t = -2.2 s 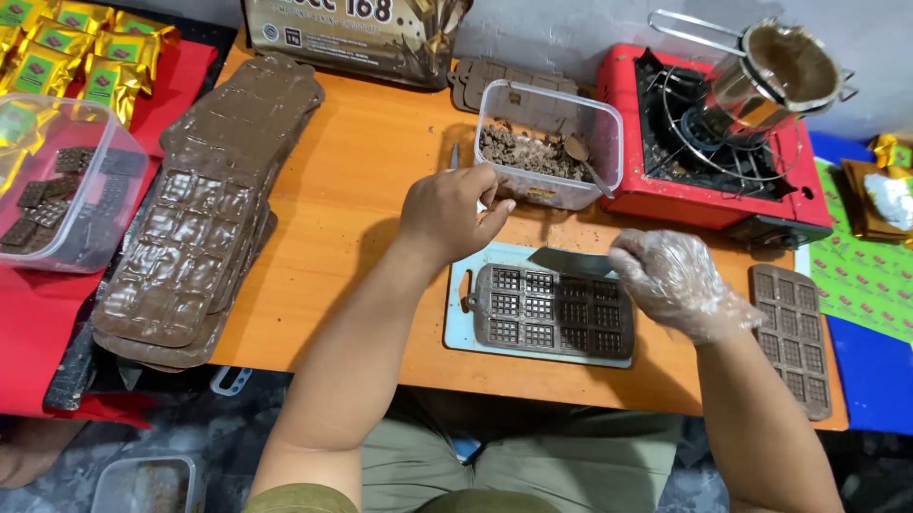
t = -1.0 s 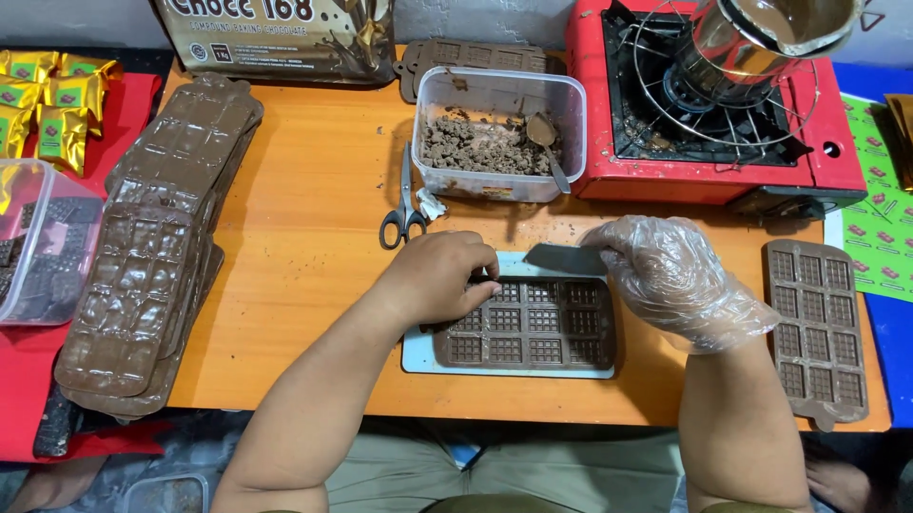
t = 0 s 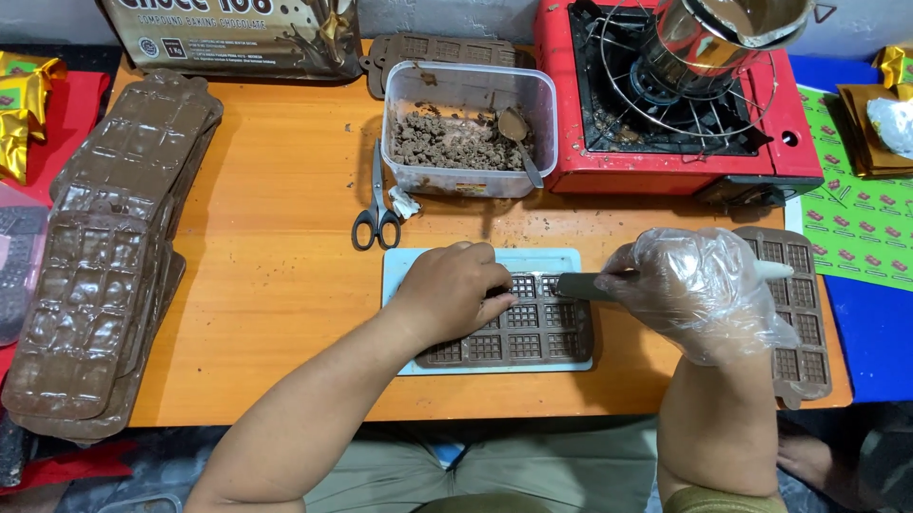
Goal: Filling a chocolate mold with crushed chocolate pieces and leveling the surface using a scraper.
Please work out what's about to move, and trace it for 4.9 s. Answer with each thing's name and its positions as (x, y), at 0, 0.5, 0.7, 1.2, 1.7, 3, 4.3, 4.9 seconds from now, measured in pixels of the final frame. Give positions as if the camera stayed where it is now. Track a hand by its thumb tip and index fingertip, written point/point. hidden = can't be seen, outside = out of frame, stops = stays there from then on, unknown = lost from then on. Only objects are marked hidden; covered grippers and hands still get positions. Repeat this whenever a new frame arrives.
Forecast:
metal scraper with pale handle: (602, 286) (593, 282) (590, 287) (584, 287) (566, 277) (513, 279) (485, 302) (496, 303)
left hand: (512, 301)/(503, 289) (514, 300)/(503, 294) (514, 301)/(503, 293) (514, 300)/(504, 291) (458, 281)/(453, 276) (449, 276)/(450, 277) (432, 282)/(435, 263) (432, 281)/(441, 259)
right hand: (603, 276)/(620, 276) (582, 275)/(601, 272) (588, 275)/(600, 274) (584, 281)/(592, 281) (566, 274)/(572, 267) (514, 269)/(518, 262) (483, 290)/(492, 287) (498, 293)/(502, 286)

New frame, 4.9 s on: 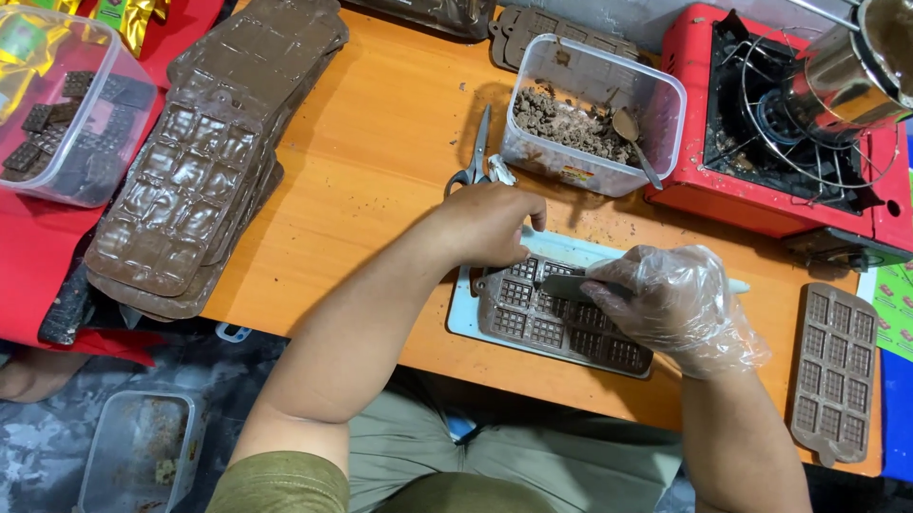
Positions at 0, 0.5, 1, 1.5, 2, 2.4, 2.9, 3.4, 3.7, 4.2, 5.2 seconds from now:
metal scraper with pale handle: (585, 289) (582, 291) (578, 300) (576, 304) (575, 303) (587, 294) (620, 293) (614, 304) (613, 311) (612, 291) (554, 283)
left hand: (520, 254)/(533, 234) (539, 268)/(539, 232) (539, 272)/(538, 232) (541, 273)/(539, 233) (541, 274)/(539, 233) (544, 272)/(541, 233) (573, 277)/(564, 249) (570, 282)/(559, 254) (572, 278)/(559, 252) (573, 248)/(545, 251) (494, 252)/(487, 236)
right hand: (589, 280)/(596, 275) (587, 278)/(585, 271) (586, 289)/(581, 281) (583, 291)/(578, 282) (584, 281)/(578, 274) (591, 287)/(595, 279) (625, 288)/(630, 279) (621, 299)/(621, 292) (619, 305)/(620, 296) (617, 290)/(621, 277) (562, 277)/(561, 262)

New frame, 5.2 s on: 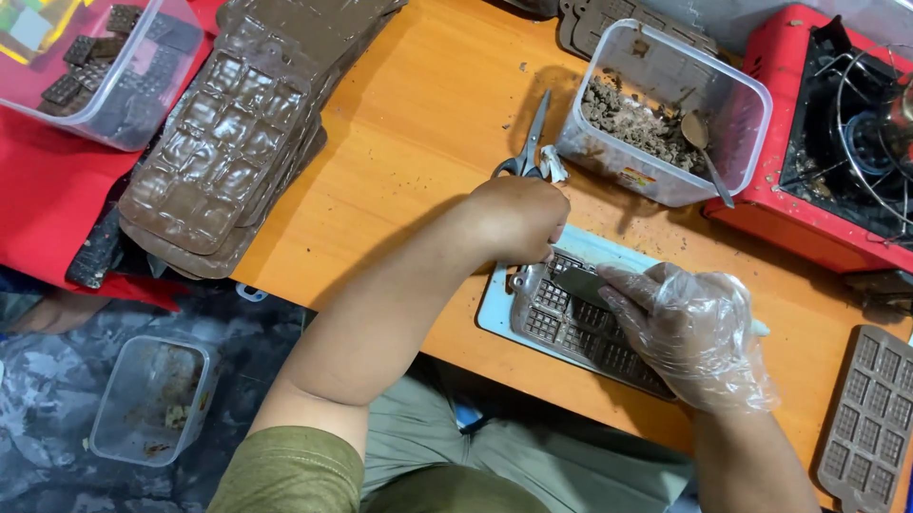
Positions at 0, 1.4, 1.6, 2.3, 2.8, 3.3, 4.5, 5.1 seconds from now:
metal scraper with pale handle: (598, 291) (627, 284) (644, 286) (626, 292) (584, 290) (568, 303) stops
left hand: (535, 249)/(535, 233) (547, 254)/(550, 233) (549, 256)/(554, 232) (551, 255)/(557, 233) (545, 253)/(553, 229) (542, 253)/(556, 237) (518, 231)/(557, 240) (525, 237)/(557, 237)
right hand: (608, 286)/(608, 269) (604, 290)/(603, 292) (616, 284)/(614, 277) (613, 303)/(599, 282) (617, 293)/(598, 288) (616, 304)/(564, 285) (623, 302)/(564, 283) (622, 310)/(562, 288)

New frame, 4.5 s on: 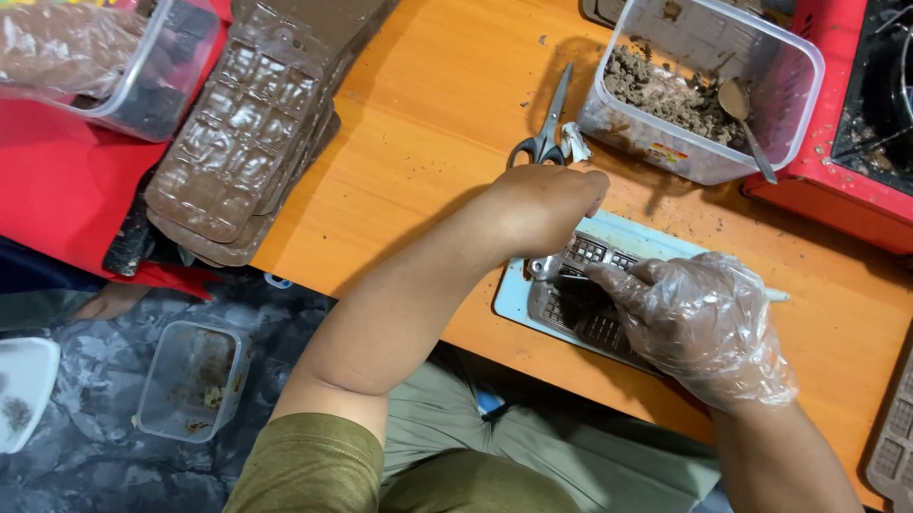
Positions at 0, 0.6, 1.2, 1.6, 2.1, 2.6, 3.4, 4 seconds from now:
metal scraper with pale handle: (593, 284) (591, 289) (588, 290) (589, 291) (584, 291) (585, 291) (579, 302) (584, 301)
left hand: (535, 213)/(577, 222) (543, 219)/(577, 219) (542, 219)/(577, 221) (541, 221)/(577, 220) (538, 221)/(578, 221) (547, 225)/(579, 222) (553, 227)/(580, 222) (555, 229)/(581, 222)
right hand: (647, 286)/(582, 266) (646, 295)/(580, 272) (634, 295)/(576, 266) (635, 297)/(579, 265) (631, 295)/(573, 270) (647, 301)/(590, 280) (613, 294)/(592, 296) (624, 288)/(592, 297)

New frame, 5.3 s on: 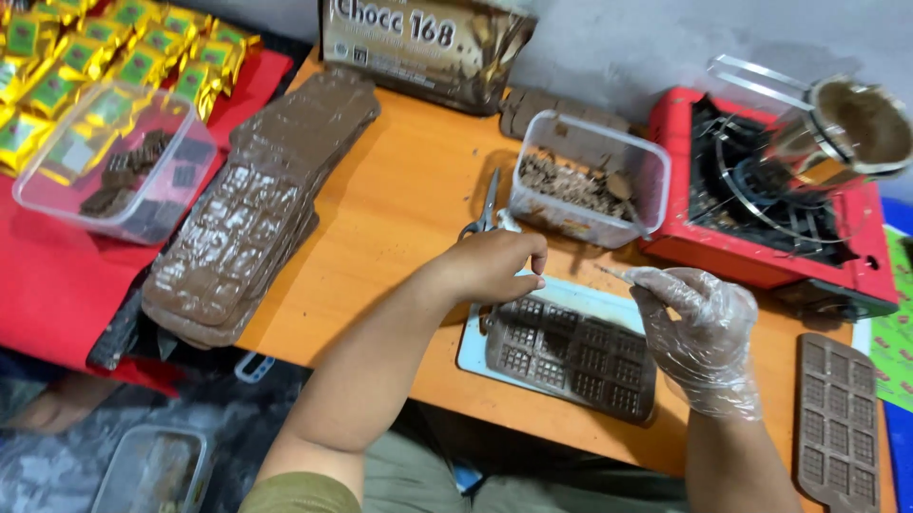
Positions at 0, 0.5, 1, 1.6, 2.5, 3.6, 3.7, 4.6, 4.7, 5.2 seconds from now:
metal scraper with pale handle: (631, 281) (621, 251) (594, 238) (598, 243) (619, 220) (604, 255) (597, 259) (601, 256) (605, 240) (625, 254)
left hand: (539, 283)/(531, 274) (545, 247)/(545, 207) (535, 235)/(551, 197) (530, 253)/(551, 193) (526, 257)/(548, 193) (523, 258)/(546, 194) (521, 254)/(546, 187) (521, 254)/(545, 194) (521, 257)/(545, 195) (532, 245)/(552, 182)
right hand: (639, 276)/(637, 277) (621, 255)/(644, 201) (582, 241)/(593, 209) (588, 256)/(585, 222) (609, 262)/(620, 197) (617, 315)/(602, 266) (618, 322)/(584, 284) (611, 324)/(593, 282) (621, 309)/(596, 264) (660, 298)/(668, 240)

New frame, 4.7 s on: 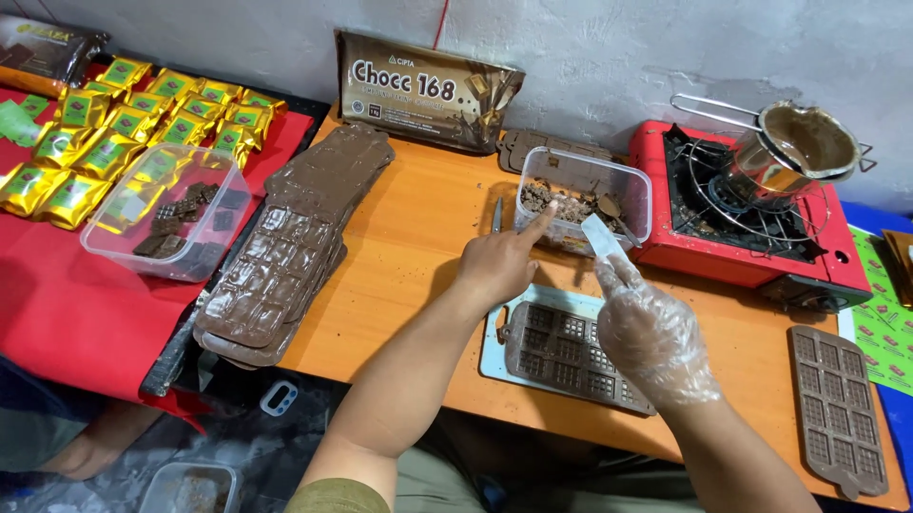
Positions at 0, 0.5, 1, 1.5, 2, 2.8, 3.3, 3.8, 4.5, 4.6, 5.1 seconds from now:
metal scraper with pale handle: (606, 247) (625, 252) (586, 291) (561, 315) (559, 329) (574, 324) (598, 331) (610, 325) (619, 334) (618, 338) (620, 351)
left hand: (533, 267)/(549, 213) (542, 257)/(555, 201) (530, 283)/(532, 278) (521, 303)/(525, 298) (523, 304)/(529, 297) (523, 304)/(535, 296) (556, 314)/(546, 308) (547, 309)/(536, 309) (558, 310)/(550, 310) stops
right hand: (627, 306)/(601, 269) (659, 288)/(659, 236) (590, 286)/(597, 283) (572, 309)/(589, 317) (569, 318)/(594, 334) (587, 328)/(582, 318) (603, 326)/(595, 314) (620, 320)/(616, 312) (627, 329)/(616, 320) (629, 331)/(617, 328) (631, 345)/(622, 340)

